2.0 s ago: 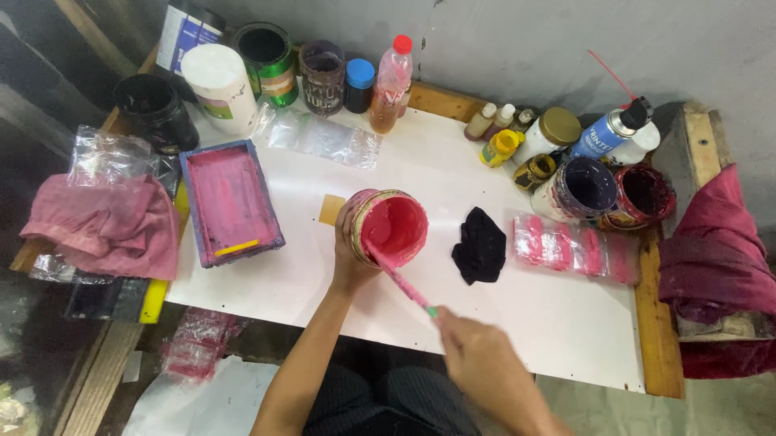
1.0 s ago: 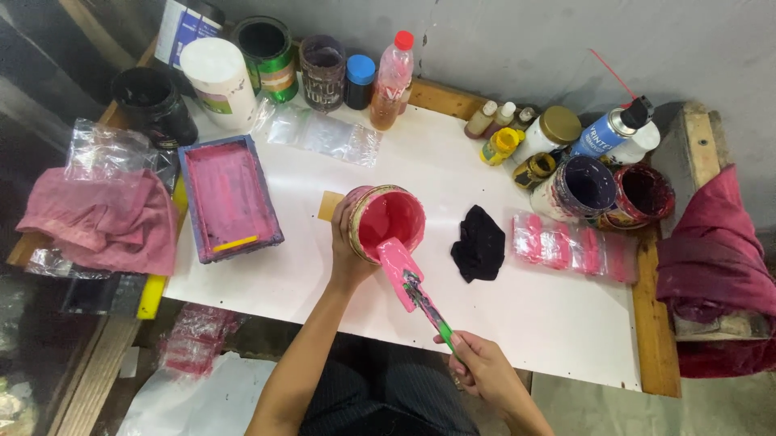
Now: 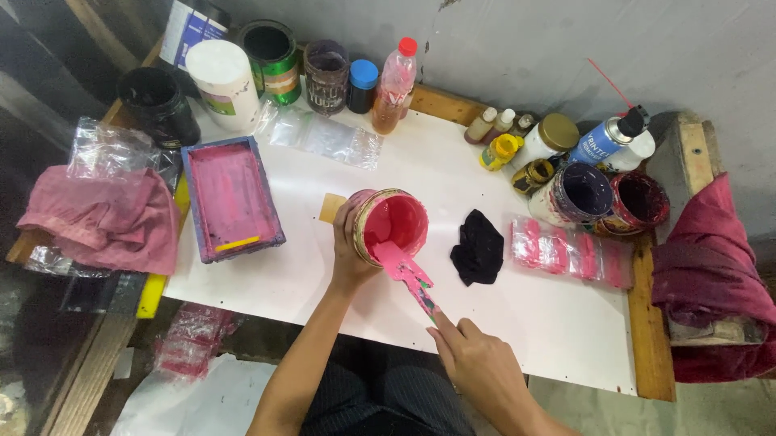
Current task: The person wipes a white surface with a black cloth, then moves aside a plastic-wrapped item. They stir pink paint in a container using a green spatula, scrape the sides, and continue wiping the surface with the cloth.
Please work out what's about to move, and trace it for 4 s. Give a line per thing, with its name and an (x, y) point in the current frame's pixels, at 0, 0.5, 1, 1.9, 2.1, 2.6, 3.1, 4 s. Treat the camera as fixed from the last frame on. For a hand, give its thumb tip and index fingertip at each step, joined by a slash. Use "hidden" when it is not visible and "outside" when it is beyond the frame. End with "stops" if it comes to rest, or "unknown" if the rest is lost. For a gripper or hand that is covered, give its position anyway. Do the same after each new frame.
pink paint container: (387, 225) (385, 224) (385, 225) (387, 225) (398, 235) (398, 234) (397, 233) (406, 239)
green-handled spatula: (417, 291) (435, 302) (433, 273) (448, 298) (461, 283) (443, 281) (436, 258) (433, 261)
left hand: (402, 242)/(358, 209) (400, 241)/(357, 208) (405, 243)/(359, 207) (409, 242)/(362, 207) (413, 256)/(379, 217) (407, 251)/(379, 217) (405, 249)/(377, 217) (409, 254)/(397, 221)
right hand: (432, 338)/(436, 313) (463, 345)/(458, 320) (474, 302)/(461, 306) (490, 338)/(472, 341) (505, 314)/(497, 323) (477, 306)/(468, 291) (468, 277)/(459, 271) (449, 277)/(450, 278)

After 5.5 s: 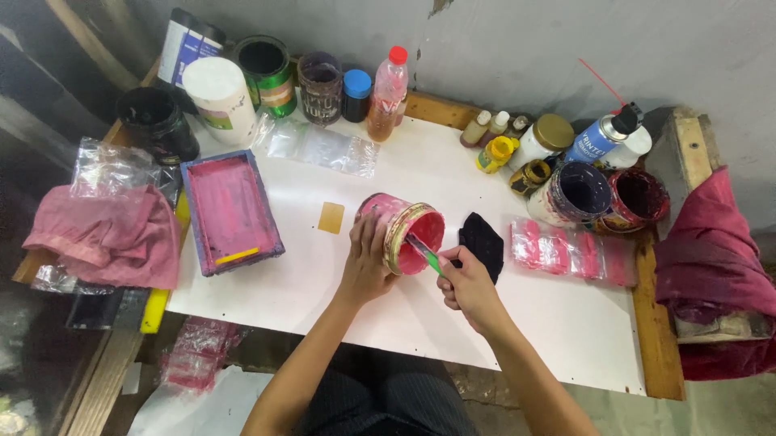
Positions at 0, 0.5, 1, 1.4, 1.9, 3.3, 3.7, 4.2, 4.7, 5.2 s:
pink paint container: (403, 234) (398, 238) (398, 244) (400, 248) (400, 246) (396, 242) (399, 245) (394, 238) (385, 232) (384, 232)
green-handled spatula: (423, 251) (402, 271) (419, 271) (427, 266) (432, 265) (431, 263) (412, 284) (399, 281) (393, 293) (412, 274)
left hand: (410, 260)/(387, 221) (404, 267)/(374, 228) (410, 268)/(381, 224) (404, 262)/(395, 236) (402, 259)/(394, 234) (398, 252)/(383, 233) (405, 256)/(395, 238) (404, 255)/(380, 229) (402, 250)/(362, 222) (405, 253)/(356, 221)
right hand: (442, 260)/(439, 259) (425, 299)/(417, 291) (451, 295)/(436, 278) (465, 289)/(444, 275) (468, 289)/(455, 278) (453, 287)/(449, 280) (430, 303)/(424, 303) (407, 316)/(409, 298) (423, 360)/(407, 326) (439, 297)/(431, 296)

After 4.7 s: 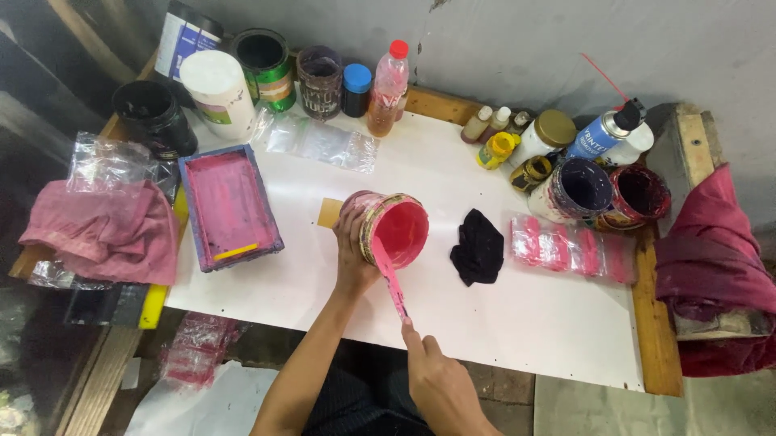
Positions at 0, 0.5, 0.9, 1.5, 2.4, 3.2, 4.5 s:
green-handled spatula: (394, 289) (413, 270) (412, 288) (434, 277) (424, 297) (410, 284) (413, 201)
left hand: (403, 247)/(363, 218) (406, 250)/(356, 217) (402, 244)/(355, 213) (403, 245)/(347, 207) (400, 243)/(352, 211) (396, 238)/(351, 207) (420, 236)/(373, 199)
right hand: (423, 357)/(408, 322) (440, 293)/(432, 293) (444, 327)/(438, 325) (475, 318)/(465, 318) (450, 356)/(447, 323) (446, 317)/(447, 328) (547, 217)/(488, 208)

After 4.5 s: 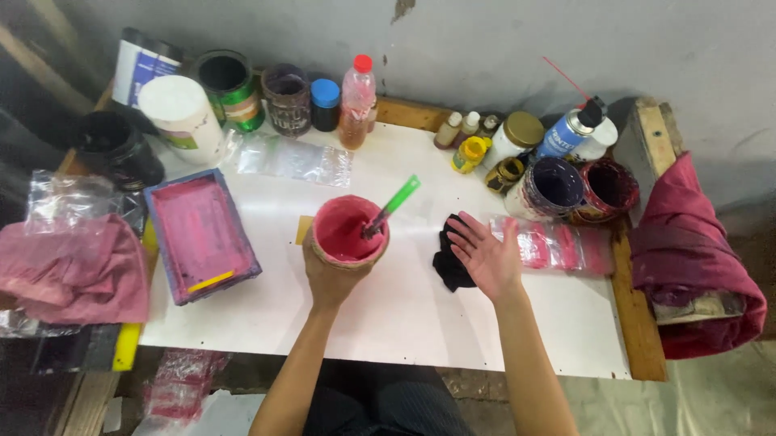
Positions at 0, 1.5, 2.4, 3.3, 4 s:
pink paint container: (349, 233) (407, 147) (411, 126) stops
green-handled spatula: (383, 216) (437, 125) (445, 109) stops
black cloth: (453, 257) (416, 270) (357, 256) (352, 239) (409, 207)
left hand: (394, 249)/(342, 217) (435, 164)/(393, 126) (332, 203)/(326, 213) (262, 206)/(314, 173) (375, 223)/(406, 223)
right hand: (518, 219)/(461, 214) (408, 279)/(397, 256) (322, 269)/(314, 250) (365, 248)/(354, 240) (432, 204)/(432, 194)

